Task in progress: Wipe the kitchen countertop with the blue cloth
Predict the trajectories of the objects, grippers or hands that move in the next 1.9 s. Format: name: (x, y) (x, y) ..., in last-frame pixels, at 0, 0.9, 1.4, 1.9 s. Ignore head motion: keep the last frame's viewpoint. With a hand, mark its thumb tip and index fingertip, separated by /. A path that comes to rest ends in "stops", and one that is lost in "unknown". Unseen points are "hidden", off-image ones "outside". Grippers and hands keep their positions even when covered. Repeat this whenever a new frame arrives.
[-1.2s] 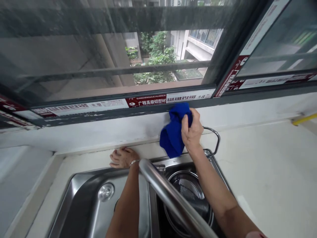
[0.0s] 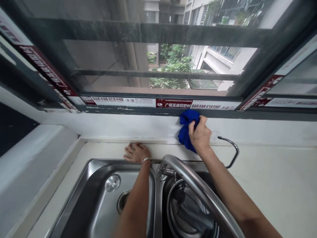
blue cloth: (187, 129) (155, 130) (196, 130) (276, 171)
right hand: (194, 122)/(197, 117) (160, 121)/(157, 115) (205, 123)/(207, 120) outside/(311, 148)

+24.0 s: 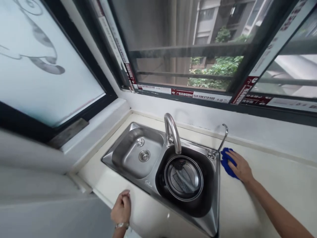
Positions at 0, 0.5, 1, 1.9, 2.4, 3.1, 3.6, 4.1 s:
blue cloth: (228, 162) (231, 214) outside outside (179, 228) outside outside (135, 199)
left hand: (122, 196)/(127, 194) (128, 196)/(132, 192) (130, 195)/(133, 191) (130, 192)/(134, 187) (130, 194)/(135, 189) (111, 195)/(117, 188) (114, 185)/(120, 181) (116, 184)/(120, 181)
right hand: (228, 161)/(224, 153) (232, 212)/(233, 197) outside/(227, 228) outside/(237, 233) (177, 235)/(176, 211) outside outside (133, 209)/(129, 192)

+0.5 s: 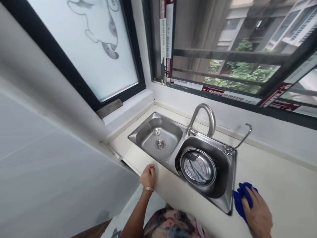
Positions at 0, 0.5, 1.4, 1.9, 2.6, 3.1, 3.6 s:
blue cloth: (242, 199) (235, 224) (241, 224) (195, 199) (194, 212) (219, 227) (157, 171)
left hand: (150, 168)/(153, 166) (152, 168)/(154, 165) (153, 165)/(155, 163) (153, 167)/(156, 164) (139, 163)/(142, 159) (140, 157)/(143, 155) (140, 157)/(143, 156)
right hand: (244, 197)/(245, 186) (236, 223)/(238, 207) (243, 223)/(248, 212) (193, 204)/(193, 186) (195, 223)/(185, 207) outside/(206, 219) (155, 178)/(152, 165)

